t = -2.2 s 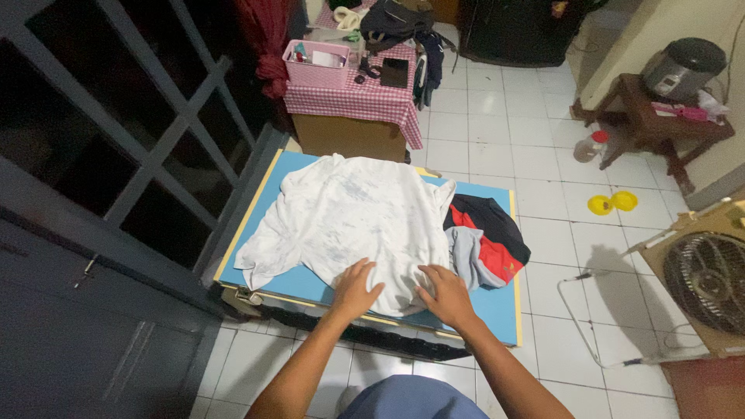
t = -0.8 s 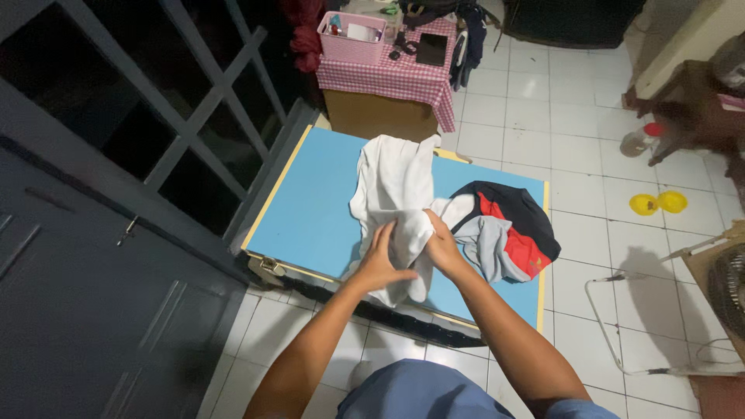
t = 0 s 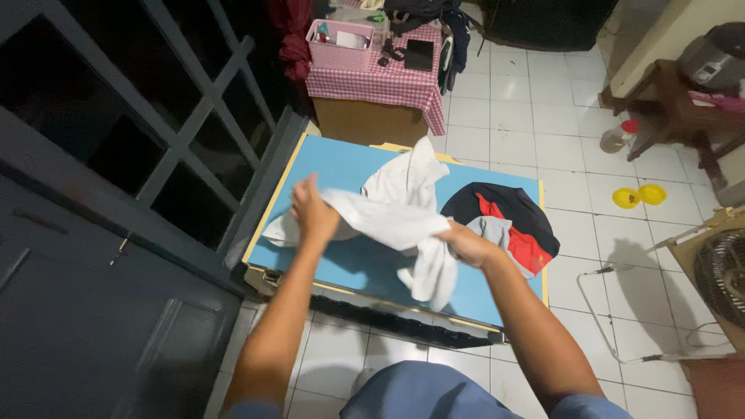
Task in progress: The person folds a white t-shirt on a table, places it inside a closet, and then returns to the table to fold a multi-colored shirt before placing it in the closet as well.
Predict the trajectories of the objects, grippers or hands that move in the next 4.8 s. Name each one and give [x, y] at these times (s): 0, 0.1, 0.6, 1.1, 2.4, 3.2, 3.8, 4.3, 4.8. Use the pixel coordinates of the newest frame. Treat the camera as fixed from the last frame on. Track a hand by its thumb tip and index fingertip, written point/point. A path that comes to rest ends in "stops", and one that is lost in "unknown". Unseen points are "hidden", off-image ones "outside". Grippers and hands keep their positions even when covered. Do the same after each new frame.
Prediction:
white t-shirt: [390, 221] [398, 224] [380, 219] [386, 228] [425, 235] [417, 237] [422, 268] [436, 245] [434, 247]
left hand: [333, 201]/[316, 176] [368, 218]/[348, 195] [368, 222]/[370, 222] [342, 210]/[341, 208] [426, 258]/[406, 224] [395, 167]/[413, 173] [428, 243]/[415, 225] [386, 247]/[379, 241] [432, 245]/[430, 238]
right hand: [433, 230]/[420, 229] [434, 206]/[414, 203] [377, 228]/[380, 216] [448, 197]/[432, 198] [457, 210]/[437, 210] [423, 242]/[431, 223] [432, 195]/[419, 202] [500, 172]/[477, 178] [451, 191]/[435, 200]

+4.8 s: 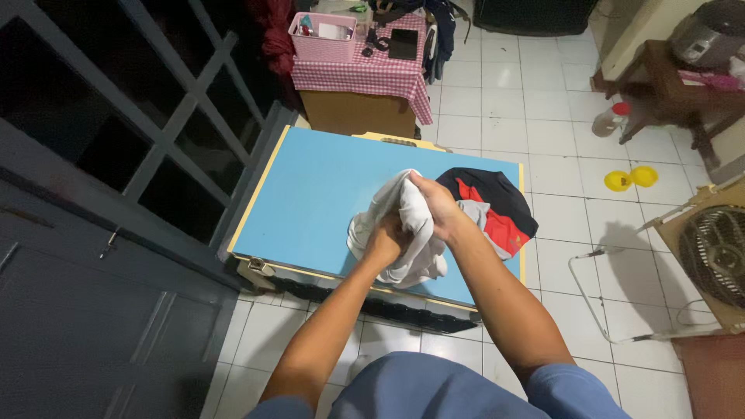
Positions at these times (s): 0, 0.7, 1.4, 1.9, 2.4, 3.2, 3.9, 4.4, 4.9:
white t-shirt: [405, 230] [401, 238] [403, 238] [401, 231] [395, 229] [411, 234] [399, 238] [389, 237] [395, 237]
left hand: [404, 229]/[402, 222] [393, 188]/[385, 192] [394, 235]/[396, 234] [382, 176]/[387, 177] [380, 148]/[382, 149] [398, 222]/[388, 234] [378, 195]/[378, 194] [362, 143]/[365, 149] [383, 200]/[379, 184]
right hand: [415, 174]/[401, 184] [435, 203]/[449, 190] [411, 186]/[404, 196] [424, 178]/[414, 184] [417, 180]/[431, 165] [423, 163]/[414, 170] [415, 193]/[404, 202] [405, 199]/[419, 173] [403, 175]/[400, 184]

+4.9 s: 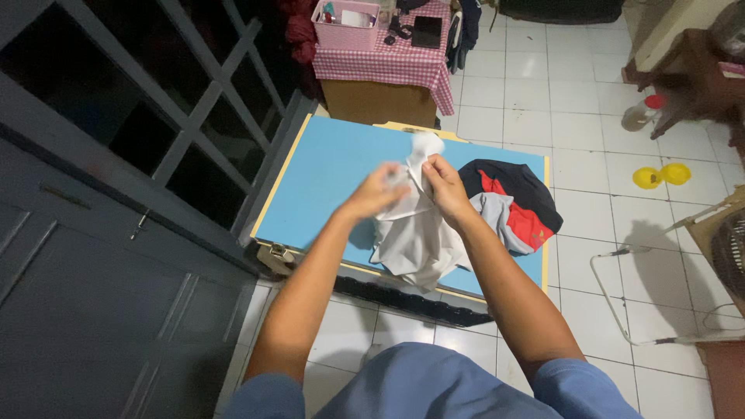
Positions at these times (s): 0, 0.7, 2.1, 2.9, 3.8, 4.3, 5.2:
white t-shirt: [417, 227] [415, 227] [416, 194] [439, 201] [419, 208] [416, 207] [412, 214]
left hand: [405, 190]/[401, 174] [405, 210]/[376, 166] [398, 175]/[380, 153] [390, 164]/[385, 164] [399, 170]/[395, 173] [392, 163]/[382, 152] [388, 156]/[377, 150]
right hand: [426, 165]/[423, 174] [417, 201]/[412, 206] [438, 130]/[425, 134] [488, 152]/[503, 138] [436, 181]/[433, 174] [427, 169]/[413, 173] [412, 180]/[401, 187]

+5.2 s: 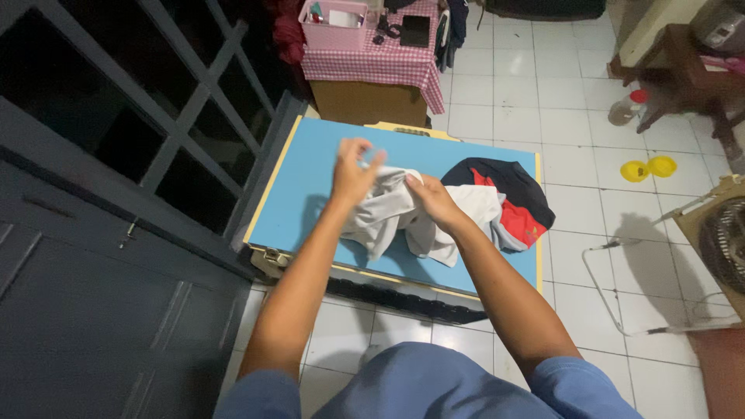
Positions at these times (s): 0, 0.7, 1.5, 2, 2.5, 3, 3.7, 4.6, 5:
white t-shirt: [407, 212] [395, 200] [411, 190] [399, 206] [389, 191] [401, 181] [385, 203] [380, 202] [371, 201]
left hand: [382, 155]/[371, 148] [344, 152]/[339, 151] [333, 149]/[331, 144] [367, 174]/[361, 169] [298, 150]/[292, 147] [279, 129]/[273, 129] [301, 147]/[294, 144] [294, 152]/[287, 151] [290, 152]/[284, 150]
right hand: [407, 178]/[396, 185] [437, 215]/[429, 201] [503, 164]/[510, 149] [407, 187]/[402, 177] [512, 192]/[504, 182] [536, 169]/[535, 164] [473, 202]/[497, 197] [455, 216]/[464, 223] [448, 218]/[459, 223]

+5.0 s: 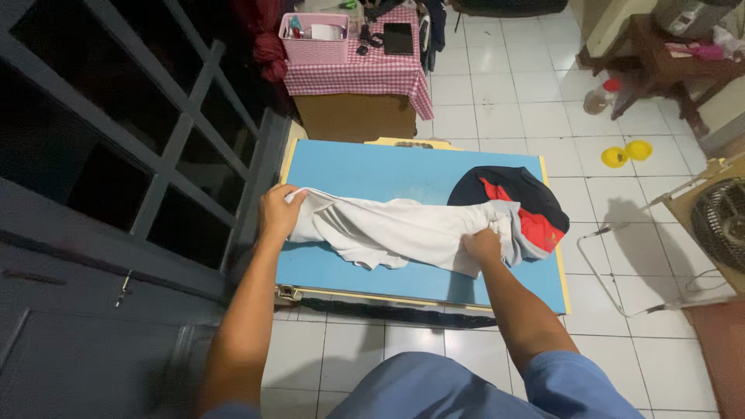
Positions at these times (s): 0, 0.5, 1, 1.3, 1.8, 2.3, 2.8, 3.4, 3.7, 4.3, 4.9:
white t-shirt: [390, 230] [387, 232] [404, 205] [393, 105] [393, 114] [407, 206] [412, 233] [410, 227] [409, 216] [408, 209] [410, 221]
left hand: [306, 192]/[298, 190] [299, 213]/[292, 211] [319, 157]/[322, 164] [268, 32]/[271, 38] [273, 104]/[274, 106] [310, 279]/[311, 268] [311, 322]/[316, 312] [329, 226]/[336, 216] [350, 221]/[352, 208] [334, 242]/[332, 229] [357, 162]/[356, 154]
right hand: [465, 237]/[476, 240] [476, 228]/[482, 231] [491, 155]/[490, 147] [535, 17]/[533, 7] [545, 95]/[537, 88] [503, 273]/[503, 261] [513, 308]/[503, 296] [482, 244]/[486, 223] [370, 235]/[374, 203] [382, 233]/[385, 229] [460, 178]/[457, 148]

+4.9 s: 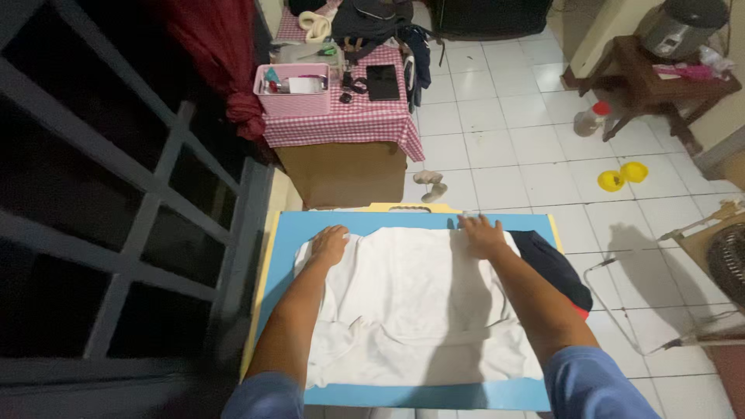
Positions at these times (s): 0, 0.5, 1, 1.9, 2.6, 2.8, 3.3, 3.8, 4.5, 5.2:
white t-shirt: [413, 305] [419, 306] [416, 328] [421, 332] [416, 342] [417, 338] [416, 330] [407, 327] [409, 336] [389, 335]
left hand: [349, 240]/[347, 230] [343, 250]/[346, 245] [321, 308]/[325, 301] [309, 363]/[299, 358] [313, 339]/[314, 318] [315, 325]/[304, 301] [416, 331]/[417, 307] [496, 299]/[499, 276] [520, 302]/[516, 287] [400, 297]/[404, 287]
right hand: [466, 251]/[459, 217] [464, 253]/[468, 243] [496, 290]/[492, 283] [363, 291]/[372, 292] [342, 328]/[340, 313] [367, 321]/[381, 289] [515, 340]/[558, 344] [517, 341]/[542, 337] [526, 355]/[556, 326] [424, 350]/[428, 334]

